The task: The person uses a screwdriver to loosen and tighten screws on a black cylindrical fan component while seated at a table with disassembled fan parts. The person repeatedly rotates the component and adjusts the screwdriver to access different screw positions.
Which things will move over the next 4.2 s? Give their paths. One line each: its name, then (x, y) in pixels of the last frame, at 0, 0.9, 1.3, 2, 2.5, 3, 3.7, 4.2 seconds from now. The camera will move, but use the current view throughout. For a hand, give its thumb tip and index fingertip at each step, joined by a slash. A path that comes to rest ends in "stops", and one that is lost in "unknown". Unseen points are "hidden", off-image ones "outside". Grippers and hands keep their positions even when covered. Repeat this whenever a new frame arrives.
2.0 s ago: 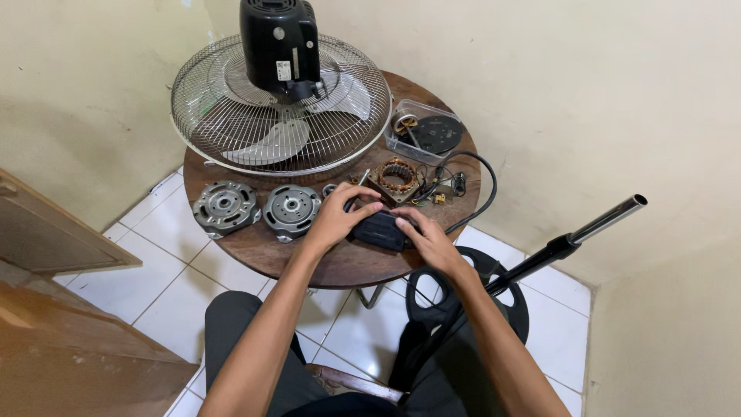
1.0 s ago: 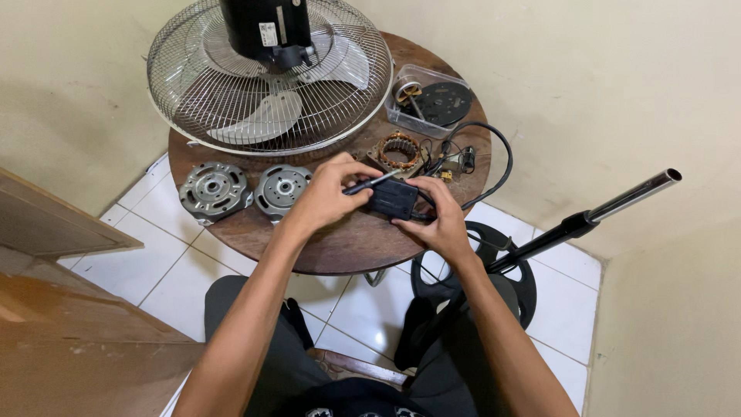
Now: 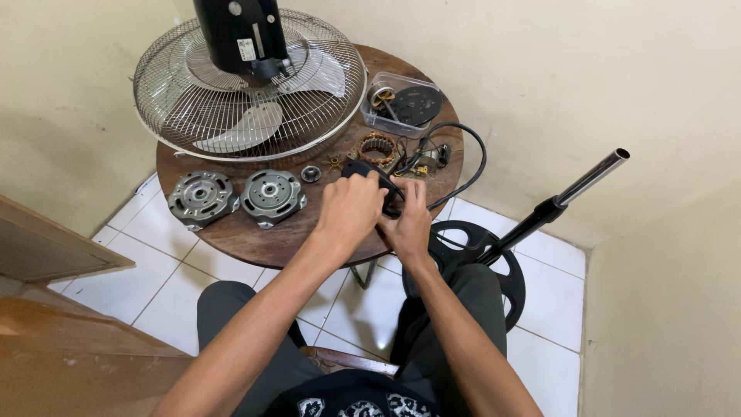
black plastic fan switch housing with cord: (373, 180) (403, 159) (399, 158) (370, 214) (363, 213) (363, 213) (362, 219) (359, 211)
black-handled screwdriver: hidden (367, 190) (362, 193) (389, 172) (379, 169) (380, 176) (375, 181) (379, 171)
left hand: (384, 191)/(369, 188) (374, 191)/(366, 177) (365, 198)/(363, 183) (386, 187)/(395, 157) (386, 178)/(387, 158) (387, 195)/(372, 176) (381, 182)/(389, 164) (385, 180)/(373, 153)
right hand: (373, 206)/(395, 180) (393, 187)/(416, 169) (392, 186)/(415, 166) (362, 239)/(374, 199) (359, 235)/(375, 185) (379, 198)/(377, 191) (376, 204)/(370, 198) (372, 177)/(375, 157)

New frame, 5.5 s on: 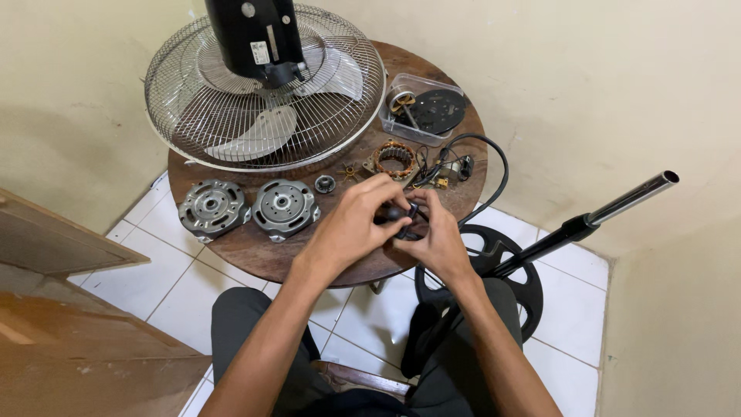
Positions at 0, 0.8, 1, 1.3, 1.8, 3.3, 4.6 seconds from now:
black plastic fan switch housing with cord: (401, 225) (496, 175) (501, 176) (489, 194) (467, 197) (458, 202) (471, 197)
black-handled screwdriver: (393, 214) (446, 212) (445, 218) (424, 221) (406, 220) (403, 221) (415, 219)
left hand: (405, 224)/(400, 205) (448, 230)/(450, 213) (454, 225)/(451, 215) (447, 226)/(444, 232) (427, 228)/(428, 225) (420, 223)/(415, 221) (425, 222)/(425, 217)
right hand: (394, 240)/(410, 195) (476, 175)/(472, 164) (472, 180)/(478, 164) (456, 201)/(478, 171) (432, 214)/(460, 179) (433, 216)/(458, 189) (448, 210)/(470, 186)

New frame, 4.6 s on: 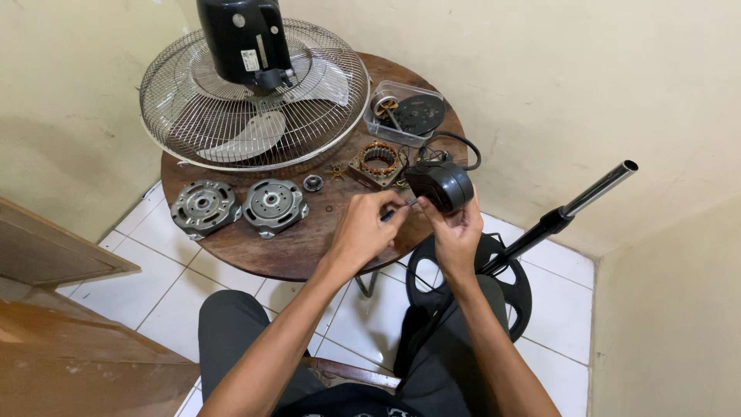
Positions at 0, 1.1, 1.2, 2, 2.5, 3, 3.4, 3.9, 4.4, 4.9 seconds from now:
black plastic fan switch housing with cord: (440, 186) (409, 174) (408, 177) (411, 216) (390, 199) (369, 185) (380, 183) (381, 186) (374, 195) (380, 193)
black-handled screwdriver: (393, 212) (380, 210) (380, 215) (363, 230) (350, 223) (347, 219) (358, 216) (356, 228) (341, 226) (343, 224)
left hand: (402, 214)/(402, 211) (387, 212)/(391, 202) (382, 211)/(391, 209) (373, 235)/(375, 228) (357, 231)/(356, 221) (364, 218)/(365, 220) (368, 217)/(360, 209) (375, 226)/(367, 226) (357, 231)/(348, 220) (350, 230)/(346, 220)
right hand: (422, 201)/(440, 178) (409, 212)/(422, 175) (408, 215)/(419, 177) (402, 249)/(401, 203) (386, 229)/(383, 201) (377, 206)/(369, 199) (389, 198)/(384, 203) (392, 214)/(382, 192) (379, 233)/(374, 195) (378, 228)/(378, 196)

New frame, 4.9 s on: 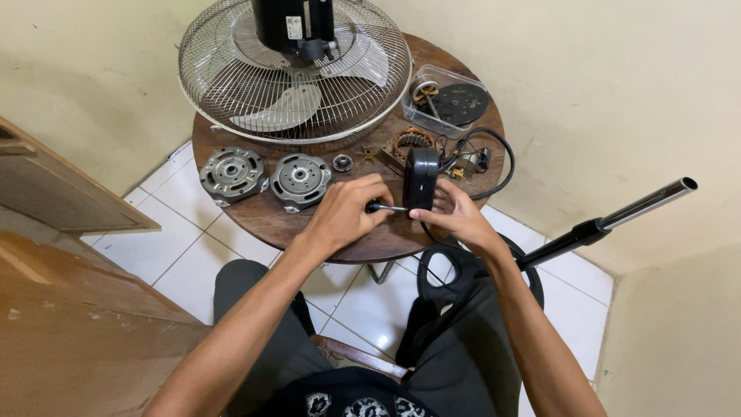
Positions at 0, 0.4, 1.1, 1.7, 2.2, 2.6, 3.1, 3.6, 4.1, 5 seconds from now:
black plastic fan switch housing with cord: (420, 180) (412, 192) (411, 187) (421, 189) (416, 182) (411, 189) (406, 180) (415, 181) (410, 191) (417, 185)
left hand: (387, 214)/(384, 203) (389, 224)/(379, 218) (392, 222)/(384, 213) (395, 220)/(384, 214) (391, 219)/(387, 203) (392, 224)/(385, 223) (380, 225)/(381, 208) (396, 221)/(387, 214) stops

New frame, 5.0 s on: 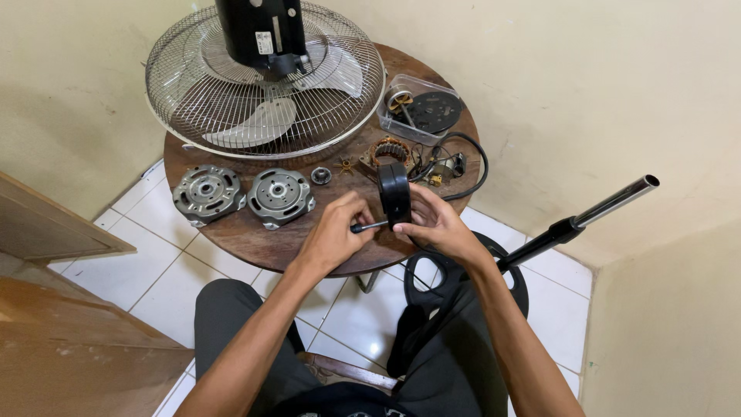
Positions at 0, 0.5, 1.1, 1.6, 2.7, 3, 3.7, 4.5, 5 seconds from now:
black plastic fan switch housing with cord: (395, 193) (383, 199) (390, 180) (390, 175) (414, 199) (413, 197) (395, 217) (397, 185) (410, 171)
black-handled screwdriver: (365, 227) (358, 230) (362, 216) (367, 213) (372, 220) (370, 217) (358, 225) (366, 220) (362, 209)
left hand: (373, 231)/(369, 227) (376, 234)/(367, 235) (370, 218)/(363, 211) (381, 211)/(375, 208) (379, 233)/(374, 214) (378, 228)/(368, 217) (381, 228)/(379, 237) (380, 223)/(367, 220) (371, 212)/(369, 215)
right hand: (399, 231)/(397, 184) (395, 238)/(390, 185) (384, 217)/(396, 176) (390, 212)/(404, 176) (404, 235)/(410, 187) (405, 235)/(409, 184) (407, 249)/(395, 194) (388, 228)/(404, 168) (405, 204)/(406, 176)

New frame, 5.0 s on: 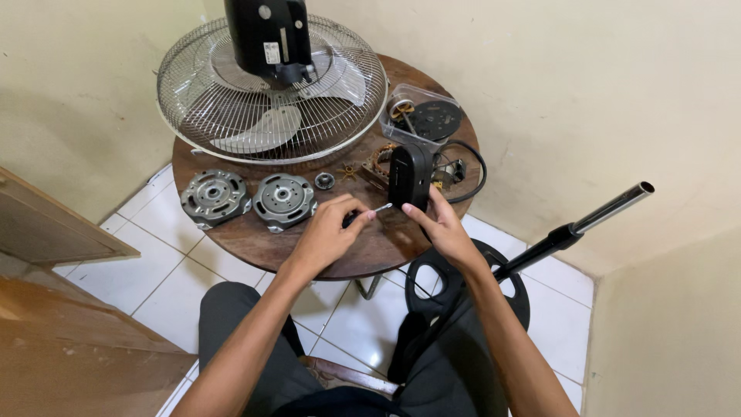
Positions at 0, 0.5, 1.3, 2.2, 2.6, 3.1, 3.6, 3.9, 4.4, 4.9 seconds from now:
black plastic fan switch housing with cord: (410, 177) (418, 174) (424, 177) (449, 167) (432, 180) (449, 171) (443, 174) (432, 176) (436, 209) (427, 189)
black-handled screwdriver: (364, 213) (380, 212) (398, 211) (415, 212) (419, 213) (418, 217) (410, 216) (402, 214) (384, 223) (388, 217)
left hand: (372, 216)/(370, 219) (379, 231)/(386, 201) (384, 232)/(401, 211) (415, 220)/(416, 203) (407, 231)/(418, 217) (428, 219)/(430, 204) (423, 219)/(421, 201) (401, 225)/(400, 213) (400, 230)/(401, 229) (388, 222)/(386, 211)
right hand: (405, 209)/(406, 182) (435, 184)/(416, 175) (426, 190)/(429, 180) (443, 182)/(450, 160) (436, 180)/(430, 174) (453, 178)/(457, 158) (437, 189)/(448, 165) (420, 197)/(432, 169) (410, 222)/(425, 189) (399, 199)/(420, 184)

